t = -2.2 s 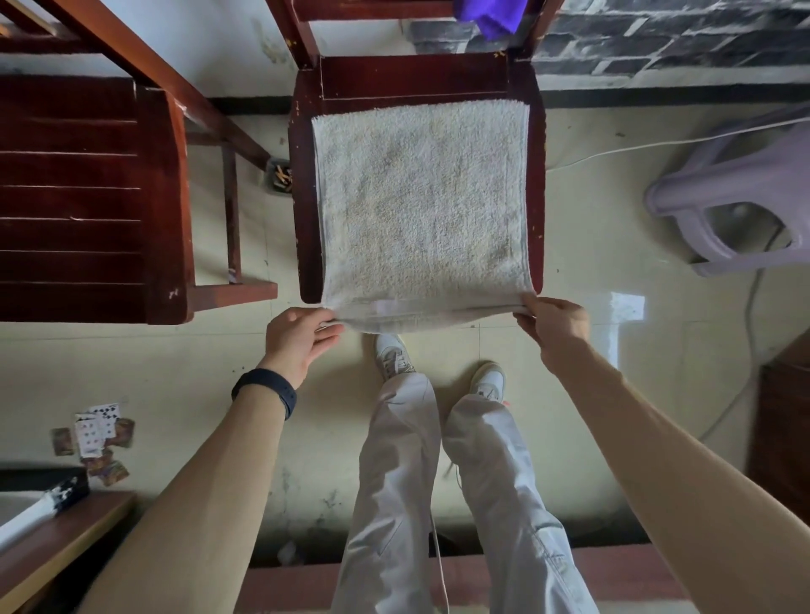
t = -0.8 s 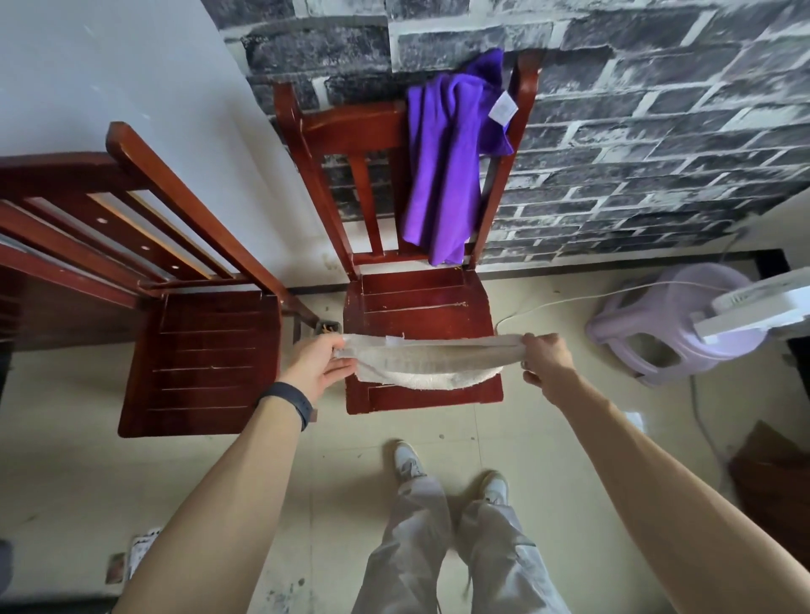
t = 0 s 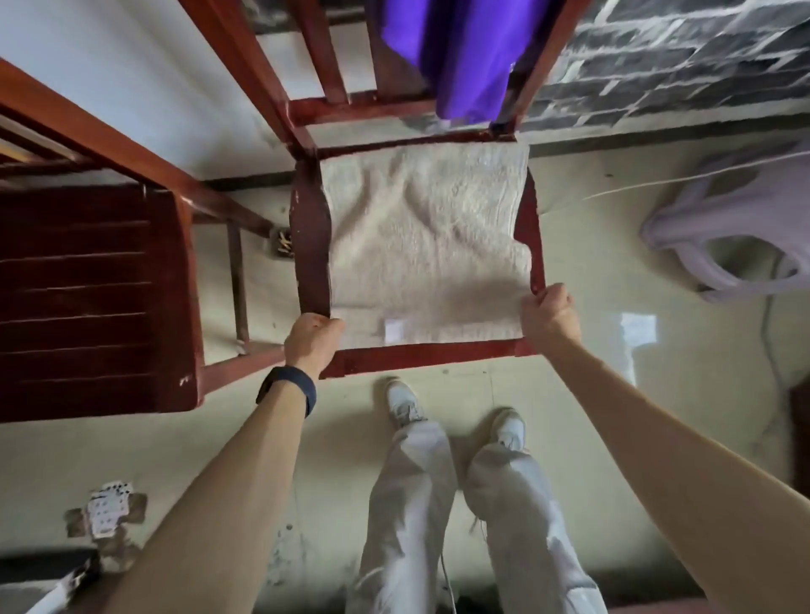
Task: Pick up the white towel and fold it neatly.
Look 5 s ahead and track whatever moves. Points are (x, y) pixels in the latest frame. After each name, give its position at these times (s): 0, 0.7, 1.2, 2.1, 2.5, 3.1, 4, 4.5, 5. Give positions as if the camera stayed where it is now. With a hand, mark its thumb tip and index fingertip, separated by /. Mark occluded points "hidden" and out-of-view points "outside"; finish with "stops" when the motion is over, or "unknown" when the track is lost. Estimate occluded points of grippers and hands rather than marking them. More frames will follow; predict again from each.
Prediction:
white towel: (428, 243) (427, 248) (426, 250) (434, 268) (445, 361) (445, 355) (460, 74) (429, 269) (431, 280)
left hand: (341, 323)/(335, 332) (346, 332)/(343, 346) (347, 333)/(342, 345) (318, 348)/(302, 336) (253, 383)/(279, 337) outside (119, 93)/(113, 78) (308, 382)/(310, 380) (330, 277)/(325, 275)
right hand: (533, 301)/(539, 303) (515, 321)/(524, 329) (505, 329)/(515, 340) (556, 344)/(566, 328) (681, 380)/(641, 324) outside (789, 29)/(774, 15) (575, 352)/(562, 346) (539, 269)/(541, 270)

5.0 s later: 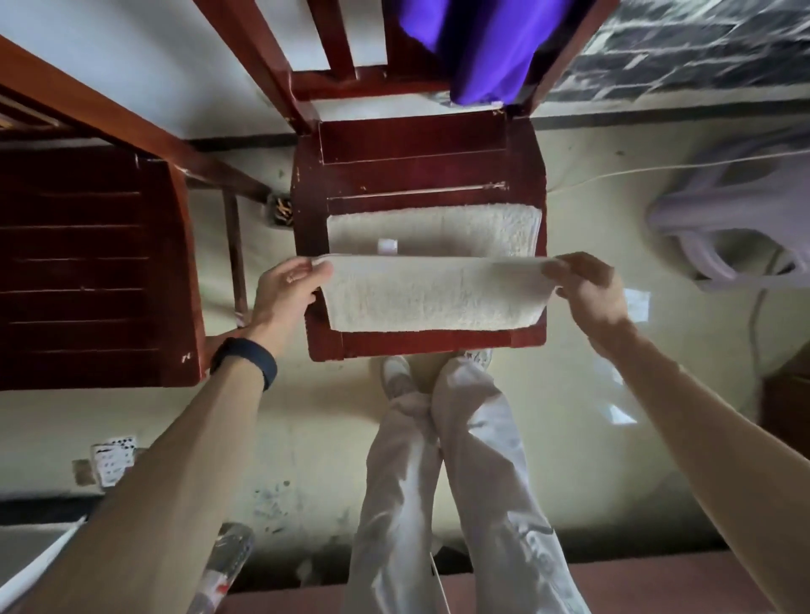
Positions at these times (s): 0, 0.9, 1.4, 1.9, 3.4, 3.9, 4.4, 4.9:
white towel: (434, 272) (430, 251) (432, 246) (438, 242) (416, 285) (420, 262) stops
left hand: (333, 265)/(327, 263) (332, 196)/(325, 209) (386, 220)/(374, 183) (421, 240)/(414, 188) (386, 363)/(384, 341) (367, 214)/(364, 239) (380, 237)/(362, 228) (403, 275)/(384, 233)
right hand: (543, 267)/(545, 267) (537, 199)/(536, 202) (479, 220)/(490, 190) (461, 238)/(488, 199) (471, 335)/(473, 324) (464, 208)/(463, 231) (457, 228)/(489, 219) (426, 263)/(438, 221)

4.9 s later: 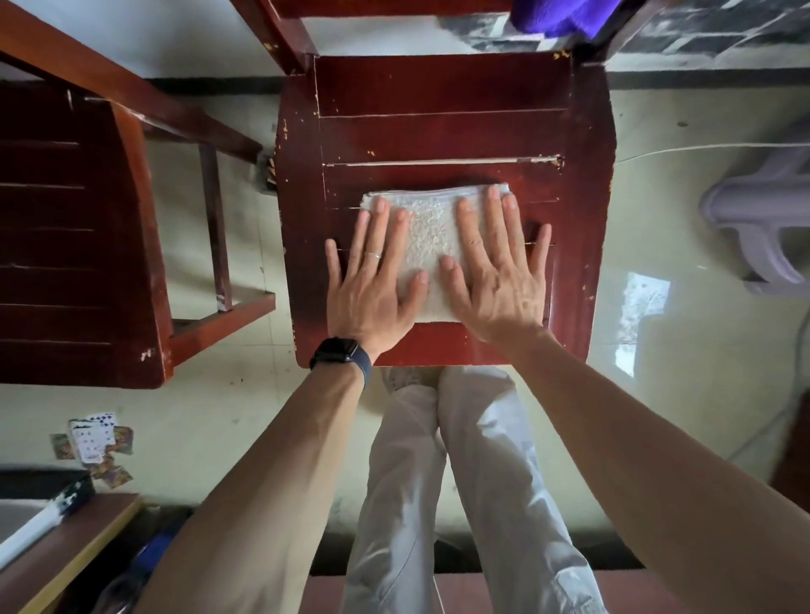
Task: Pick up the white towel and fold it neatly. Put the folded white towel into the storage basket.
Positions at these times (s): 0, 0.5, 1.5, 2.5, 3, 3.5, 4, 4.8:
white towel: (434, 253) (436, 255) hidden hidden outside outside outside outside
left hand: (418, 271)/(397, 215) (389, 241)/(360, 238) unknown
right hand: (449, 258)/(468, 203) (478, 249)/(504, 248) unknown

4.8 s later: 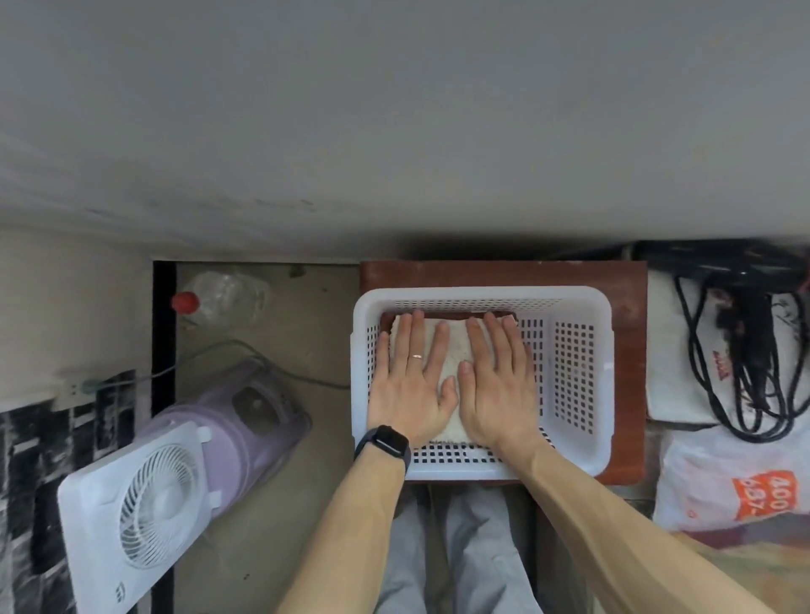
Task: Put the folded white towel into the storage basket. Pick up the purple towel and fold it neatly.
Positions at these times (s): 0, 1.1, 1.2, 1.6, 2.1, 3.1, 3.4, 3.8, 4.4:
left hand: (447, 376)/(434, 323) outside outside outside unknown
right hand: (469, 363)/(480, 324) outside outside outside unknown

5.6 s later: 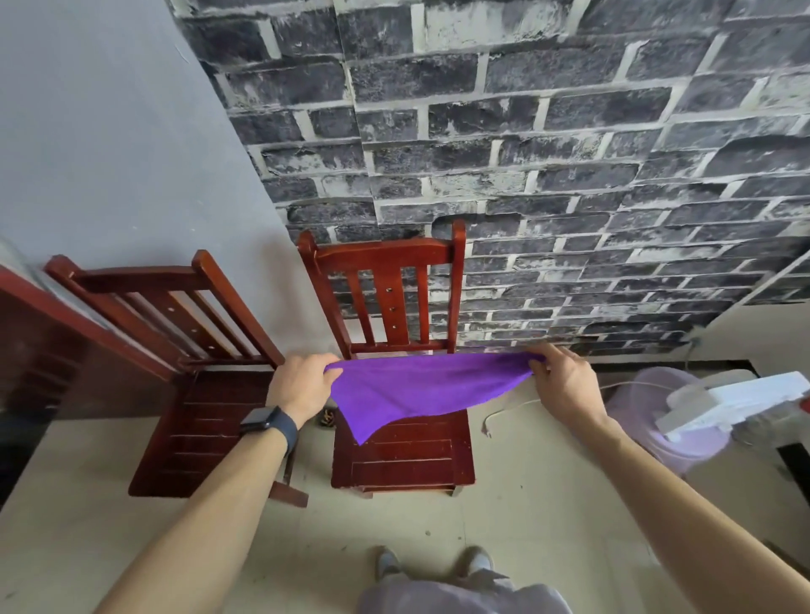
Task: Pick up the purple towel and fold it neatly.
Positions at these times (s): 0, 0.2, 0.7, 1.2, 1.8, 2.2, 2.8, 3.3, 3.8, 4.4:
purple towel: (428, 386) (409, 413) (393, 489) (398, 427) (405, 421) (406, 419) (405, 417) (404, 417) (402, 420) (390, 427)
left hand: (337, 365)/(339, 364) (324, 410)/(320, 406) (306, 433)/(298, 440) (336, 381)/(335, 388) (344, 437)/(337, 442) (346, 464)/(339, 474) (344, 463)/(337, 470) (340, 473)/(334, 469) (335, 467)/(333, 465) (322, 413)/(319, 411)
right hand: (536, 367)/(529, 356) (518, 409)/(512, 402) (477, 429)/(475, 427) (456, 373)/(460, 374) (446, 431)/(464, 434) (448, 470)/(457, 479) (446, 474)/(450, 471) (456, 478)/(461, 473) (461, 483)/(465, 474) (458, 434)/(456, 425)

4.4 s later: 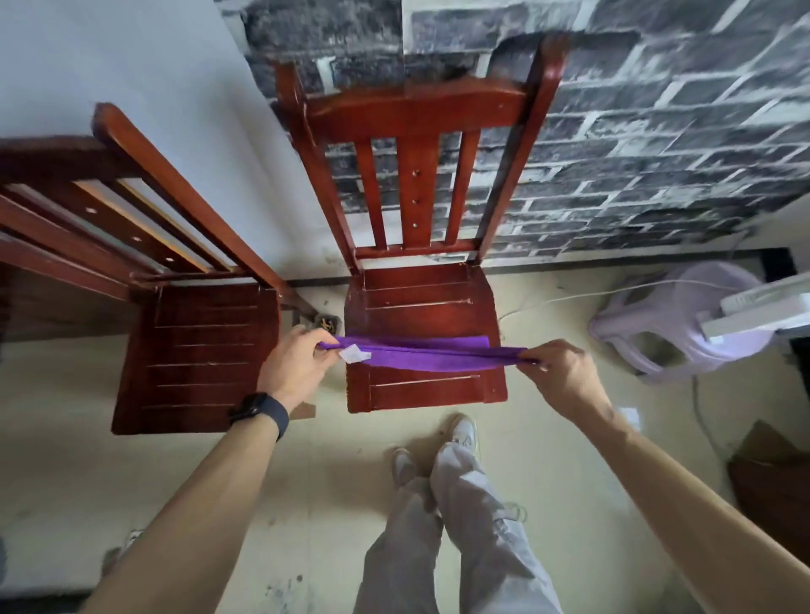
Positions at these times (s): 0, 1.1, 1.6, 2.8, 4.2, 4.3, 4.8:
purple towel: (424, 354) (451, 368) (431, 301) (423, 342) (425, 334) stops
left hand: (343, 351)/(339, 348) (294, 391)/(303, 362) (320, 271)/(317, 271) (363, 347)/(359, 351) (366, 312)/(355, 303) (386, 312)/(381, 294) (406, 309)/(403, 306)
right hand: (522, 368)/(518, 357) (575, 342)/(569, 335) (557, 269)/(553, 261) (495, 349)/(500, 350) (484, 306)/(493, 300) (466, 307)/(470, 294) (452, 308)/(454, 304)

